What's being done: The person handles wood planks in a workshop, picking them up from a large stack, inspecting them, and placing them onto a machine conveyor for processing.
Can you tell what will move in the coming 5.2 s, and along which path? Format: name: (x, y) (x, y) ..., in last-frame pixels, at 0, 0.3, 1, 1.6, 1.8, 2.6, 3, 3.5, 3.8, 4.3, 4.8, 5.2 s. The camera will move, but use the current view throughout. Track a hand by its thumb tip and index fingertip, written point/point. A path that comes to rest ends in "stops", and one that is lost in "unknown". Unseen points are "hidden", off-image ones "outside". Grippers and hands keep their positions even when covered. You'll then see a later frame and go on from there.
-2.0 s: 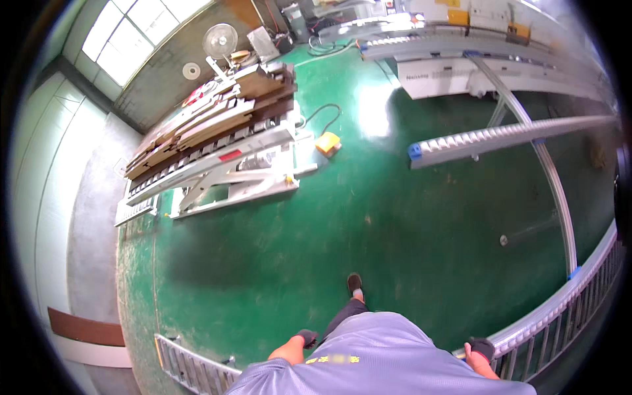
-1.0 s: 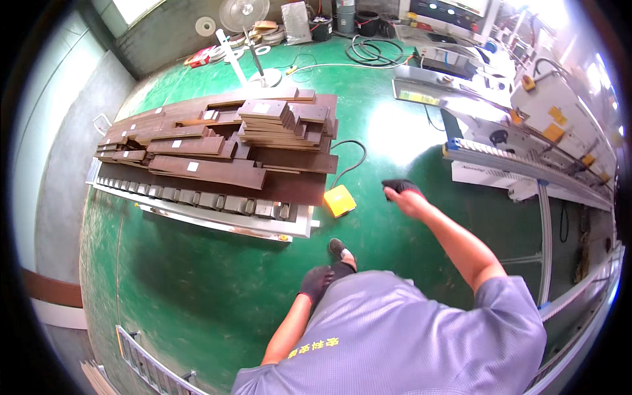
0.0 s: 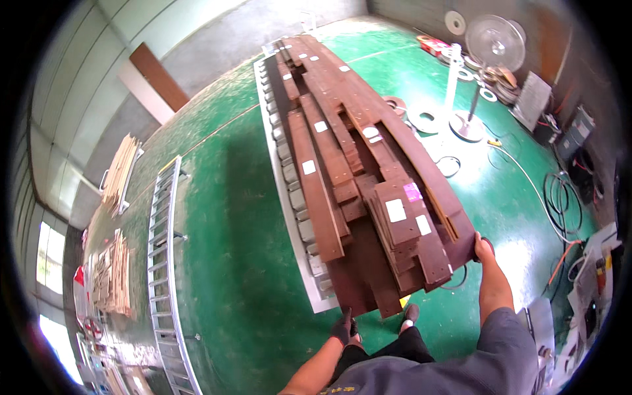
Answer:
stack of brown wood planks: (360, 163) (366, 166) (329, 191) (324, 176) (365, 187) stops
long brown wood plank: (400, 133) (400, 133) (400, 133) (373, 160) (375, 162) (411, 247) (440, 317) (479, 275) (485, 279) (490, 282) (498, 299) (510, 313)
left hand: (349, 308)/(351, 322) (342, 306)/(345, 317) (275, 306)/(282, 313) (279, 237)/(274, 229) (272, 237)/(267, 230) (405, 241)/(411, 241) (427, 255)/(433, 255) (444, 180)/(446, 182) (454, 196)/(454, 201) (477, 220)/(475, 220) (488, 243)/(487, 248) (501, 284)/(498, 295)
right hand: (478, 232)/(479, 245) (476, 243)/(477, 256) (419, 277)/(426, 288) (383, 250)/(396, 258) (382, 261)/(394, 272) outside unknown

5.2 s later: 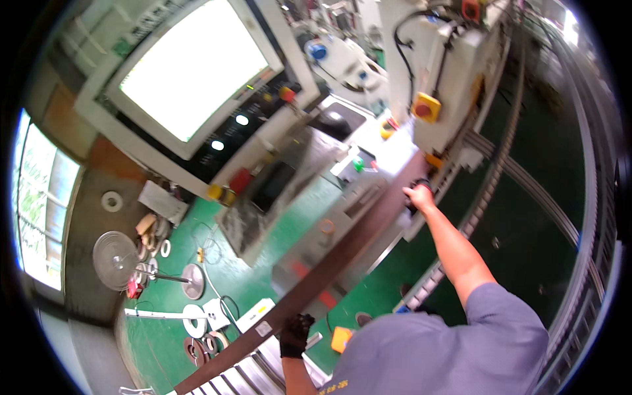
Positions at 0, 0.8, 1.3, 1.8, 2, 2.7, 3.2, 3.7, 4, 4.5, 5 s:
long brown wood plank: (321, 275) (324, 275) (330, 269) (328, 272) (348, 255) (344, 255) (351, 244) (358, 237) (370, 222) (393, 191) (393, 212)
left hand: (289, 319)/(299, 318) (313, 310)/(322, 305) (307, 313)/(311, 311) (323, 282)/(335, 278) (323, 302)/(331, 295) (331, 297)/(335, 293) (328, 291)/(335, 292) (334, 291)/(339, 285) (347, 274)/(353, 269) (339, 288)/(345, 284) (366, 302)/(361, 299)
right hand: (403, 190)/(409, 194) (364, 238)/(368, 245) (397, 194)/(401, 204) (345, 254)/(353, 261) (367, 231)/(372, 244) (385, 221)/(389, 223) (372, 221)/(377, 231) (401, 198)/(401, 207) (357, 244)/(365, 248) (394, 198)/(398, 212) (348, 271)/(338, 273)

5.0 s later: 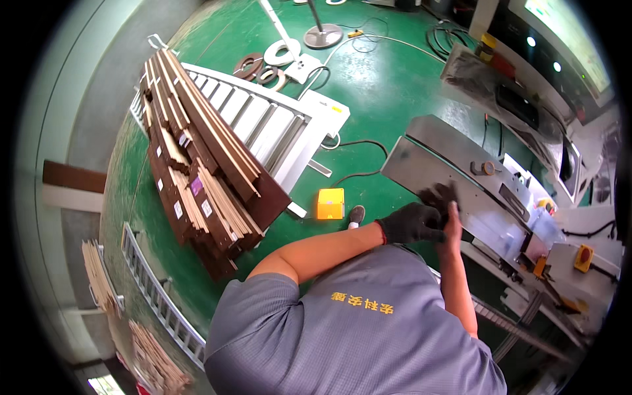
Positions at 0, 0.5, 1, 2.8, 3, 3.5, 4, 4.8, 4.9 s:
narrow brown wood plank: hidden hidden hidden (233, 100) (255, 104) (258, 107) (234, 124) (190, 225) (179, 228)
left hand: (440, 233)/(437, 224) (397, 228)/(385, 225) (351, 199)/(345, 203) (240, 109)/(250, 102) (259, 98)/(259, 93) (259, 103)/(256, 98) (238, 119)/(244, 110) (238, 309)/(245, 295) (225, 323)/(230, 309)
right hand: (458, 202)/(449, 190) (385, 187)/(368, 195) (365, 181)/(359, 182) (392, 212)/(396, 210) (447, 261)/(456, 251) (448, 285)/(458, 267) (403, 254)/(414, 248) (501, 193)/(509, 182) (503, 199)/(506, 199)

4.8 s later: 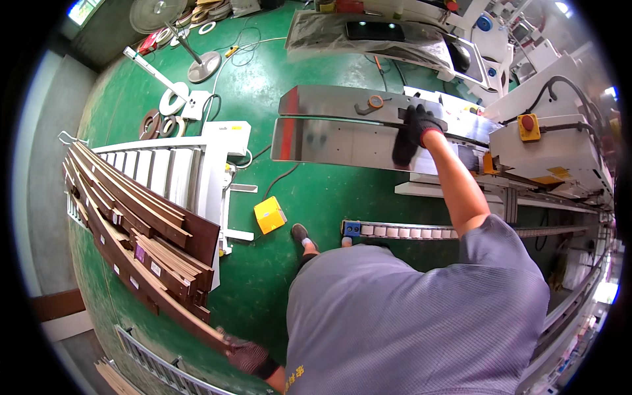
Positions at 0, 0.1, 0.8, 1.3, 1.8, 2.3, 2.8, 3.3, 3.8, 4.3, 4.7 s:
narrow brown wood plank: (143, 291) (136, 298) (74, 336) hidden (48, 302) (43, 285) (139, 198) (265, 170) (296, 140) (309, 134) (311, 130)
thin metal scraper blade: (407, 112) (399, 120) (119, 325) (99, 308) (99, 286) (103, 281) (332, 179) (398, 164) (424, 158) (396, 139) (436, 150)
left hand: (222, 349)/(220, 333) (217, 367)/(215, 352) (123, 356)/(100, 363) (99, 334)/(75, 344) (97, 316)/(72, 326) (97, 304)/(72, 313) (104, 249)/(108, 227) (162, 137)/(178, 135) (185, 126)/(200, 128) (195, 126)/(210, 130) (232, 141)/(239, 146)
right hand: (406, 121)/(410, 107) (412, 125)/(416, 123) (142, 306)/(85, 310) (109, 304)/(57, 309) (118, 289)/(57, 279) (114, 287)/(58, 276) (304, 174)/(280, 149) (455, 197)/(454, 188) (410, 150)/(433, 159) (384, 140)/(415, 155) (427, 149)/(455, 164)

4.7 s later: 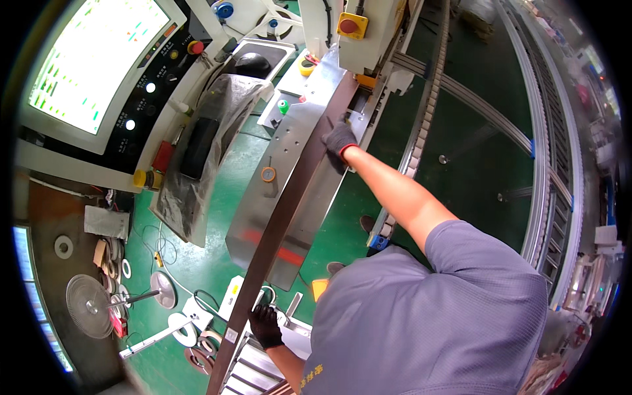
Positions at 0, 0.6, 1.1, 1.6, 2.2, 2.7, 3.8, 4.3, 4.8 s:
narrow brown wood plank: (269, 242) (284, 197) (292, 185) (291, 182) (276, 233) (267, 247) (288, 204) (302, 173) (320, 138)
thin metal scraper blade: (330, 126) hidden hidden hidden (346, 159) (319, 213) (345, 134) (303, 209) hidden
left hand: (252, 310)/(258, 307) (260, 249)/(277, 241) (248, 293)/(257, 282) (262, 250)/(275, 246) (253, 321)/(259, 314) (260, 277)/(270, 276) (261, 292)/(258, 299) (281, 249)/(278, 257) (283, 341)/(280, 344)
right hand: (326, 136)/(349, 112) (284, 206)/(301, 172) (311, 153)/(332, 137) (290, 200)/(306, 171) (326, 134)/(328, 125) (299, 210)/(304, 186) (329, 132)/(331, 134) (295, 212)/(299, 197) (320, 160)/(324, 155)

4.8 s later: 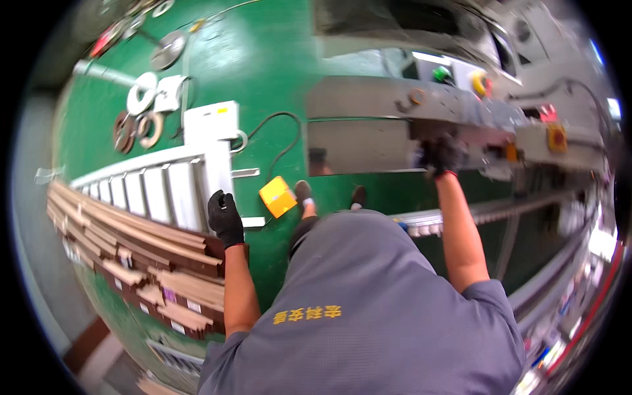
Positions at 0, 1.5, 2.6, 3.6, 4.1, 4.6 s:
narrow brown wood plank: hidden (180, 263) (245, 278) (224, 274) (166, 240) (254, 248)
thin metal scraper blade: hidden (378, 187) (289, 280) (300, 255) (305, 241) hidden
left hand: (229, 195)/(224, 194) (291, 268)/(294, 276) (324, 277)/(314, 278) (327, 273)/(320, 269) (252, 268)/(262, 257) (180, 212)/(183, 203)
right hand: (434, 140)/(439, 141) (380, 199)/(370, 182) (299, 281)/(287, 281) (292, 268)/(277, 280) (313, 251)/(300, 241) (433, 286)/(438, 265)

